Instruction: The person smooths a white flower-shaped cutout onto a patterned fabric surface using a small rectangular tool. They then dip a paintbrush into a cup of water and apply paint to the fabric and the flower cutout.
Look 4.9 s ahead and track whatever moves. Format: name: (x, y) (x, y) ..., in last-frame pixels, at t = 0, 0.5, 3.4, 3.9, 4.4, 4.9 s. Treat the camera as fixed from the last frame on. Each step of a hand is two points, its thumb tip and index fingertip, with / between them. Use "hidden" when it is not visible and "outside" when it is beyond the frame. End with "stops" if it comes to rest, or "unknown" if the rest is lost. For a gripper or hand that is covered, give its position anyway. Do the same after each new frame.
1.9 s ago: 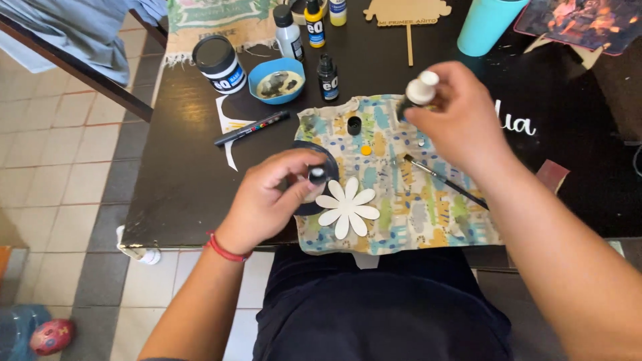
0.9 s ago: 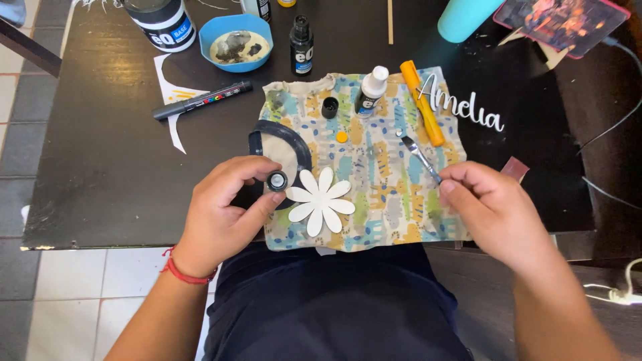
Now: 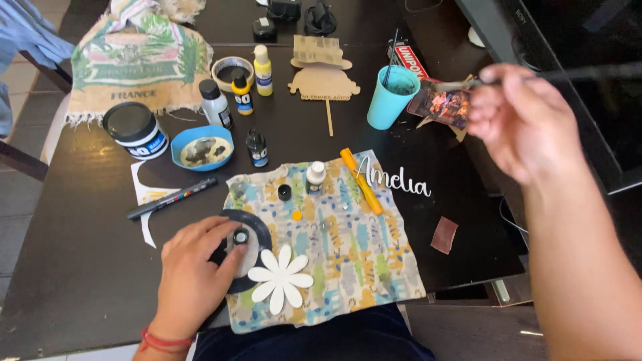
flat paintbrush with silver ferrule: (532, 77) (413, 64) (403, 80) (402, 80) (407, 77) (408, 77)
right hand: (502, 81)/(482, 76) (406, 57)/(404, 65) (416, 66)/(417, 73) (408, 67)/(413, 73) (411, 61)/(419, 71) (411, 56)/(424, 72)

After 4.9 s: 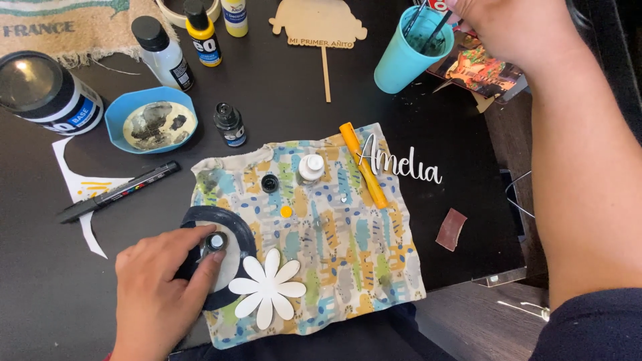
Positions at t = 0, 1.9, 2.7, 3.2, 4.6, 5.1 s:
flat paintbrush with silver ferrule: (442, 22) hidden (459, 9) stops
left hand: (215, 254)/(211, 231) (214, 258)/(212, 236) (212, 248)/(206, 225) (206, 249)/(202, 222) stops
right hand: outside/(467, 18) (510, 187)/(501, 188) (463, 112)/(490, 72) (519, 119)/(536, 93) (506, 121)/(512, 93) (513, 116)/(515, 98)

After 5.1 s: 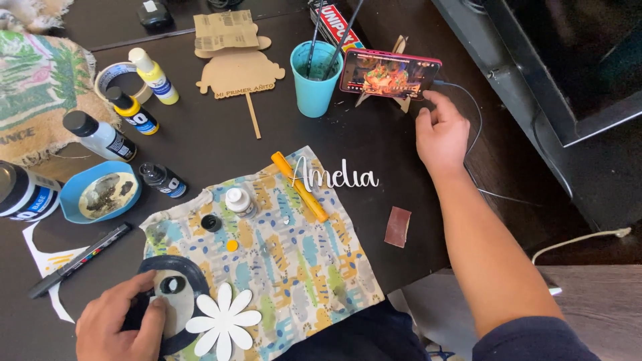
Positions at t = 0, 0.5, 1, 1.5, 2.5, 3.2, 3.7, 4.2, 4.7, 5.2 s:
flat paintbrush with silver ferrule: (346, 34) (346, 34) (346, 34) (346, 34) (346, 34) (346, 34) (345, 34) (342, 42) (340, 50) (343, 80)
left hand: (160, 298)/(153, 275) (154, 296)/(144, 274) (154, 296)/(145, 273) (156, 295)/(146, 272) (149, 316)/(150, 276) (145, 323)/(155, 279) (135, 329)/(149, 280) (123, 332)/(132, 289) (304, 126)/(256, 38) (351, 93)/outside
right hand: (426, 111)/(423, 95) (422, 114)/(420, 93) (399, 124)/(400, 95) (395, 125)/(404, 87) (399, 123)/(398, 101) (404, 109)/(398, 100) (341, 20)/(346, 34) (333, 38)/(350, 44) (337, 57)/(331, 57) (349, 68)/(344, 70)

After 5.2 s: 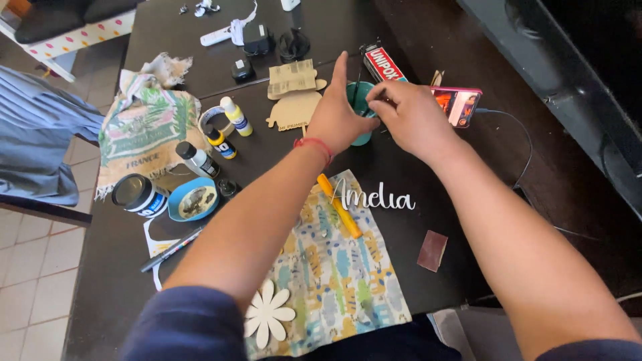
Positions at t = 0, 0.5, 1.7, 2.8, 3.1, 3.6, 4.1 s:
flat paintbrush with silver ferrule: (375, 108) (467, 261) outside outside outside stops
turquoise plastic cup: (361, 112) (408, 247) outside outside outside outside outside
thin black paintbrush: (358, 78) hidden outside outside outside outside outside
left hand: (377, 119)/(343, 48) (429, 284)/(399, 192) outside/(352, 340) outside/(366, 344) outside/(362, 343) outside/(369, 344) outside/(372, 345)
right hand: (373, 99)/(369, 101) (447, 268)/(450, 257) outside outside outside outside outside

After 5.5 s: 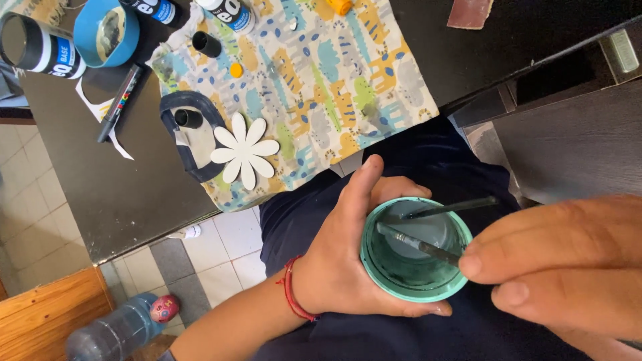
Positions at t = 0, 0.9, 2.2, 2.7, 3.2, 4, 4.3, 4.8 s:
flat paintbrush with silver ferrule: (449, 258) (461, 248) (507, 284) (443, 229) (493, 301) (472, 259) (475, 249) (482, 257)
thin black paintbrush: (451, 208) (447, 195) (470, 212) (448, 202) (468, 210) (460, 201) (467, 198) (480, 209)
left hand: (433, 316)/(371, 157) (431, 306)/(357, 146) (439, 312)/(377, 153) (442, 316)/(381, 158) (439, 313)/(380, 153) (432, 309)/(371, 142) (434, 306)/(375, 140) (440, 312)/(381, 150)
right hand: (511, 317)/(512, 304) (538, 320)/(519, 299) (472, 279)/(467, 269) (477, 272)/(453, 265) (472, 291)/(449, 278) (517, 310)/(544, 290) (543, 304)/(543, 290) (546, 315)/(555, 323)

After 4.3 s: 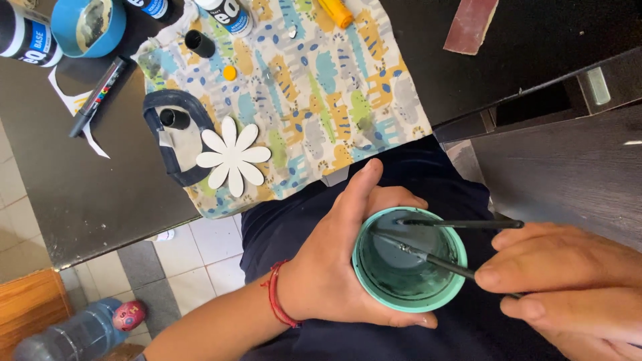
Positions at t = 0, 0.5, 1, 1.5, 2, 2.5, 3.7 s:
flat paintbrush with silver ferrule: (461, 271) (467, 277) (473, 288) (465, 288) (466, 282) (477, 290) (467, 327)
turquoise plastic cup: (409, 260) (416, 265) (413, 269) (412, 266) (417, 270) (415, 273) (392, 272)
thin black paintbrush: (461, 224) (473, 235) (469, 237) (467, 235) (478, 243) (477, 246) (452, 276)
left hand: (423, 329)/(375, 161) (429, 334)/(381, 173) (428, 335)/(378, 175) (424, 336)/(376, 171) (429, 338)/(382, 175) (425, 339)/(376, 174) (423, 313)/(344, 222)
right hand: (524, 327)/(526, 314) (526, 337)/(534, 345) (491, 330)/(521, 308) (495, 326)/(510, 299) (530, 334)/(521, 329) (501, 315)/(510, 289) outside/(514, 351)

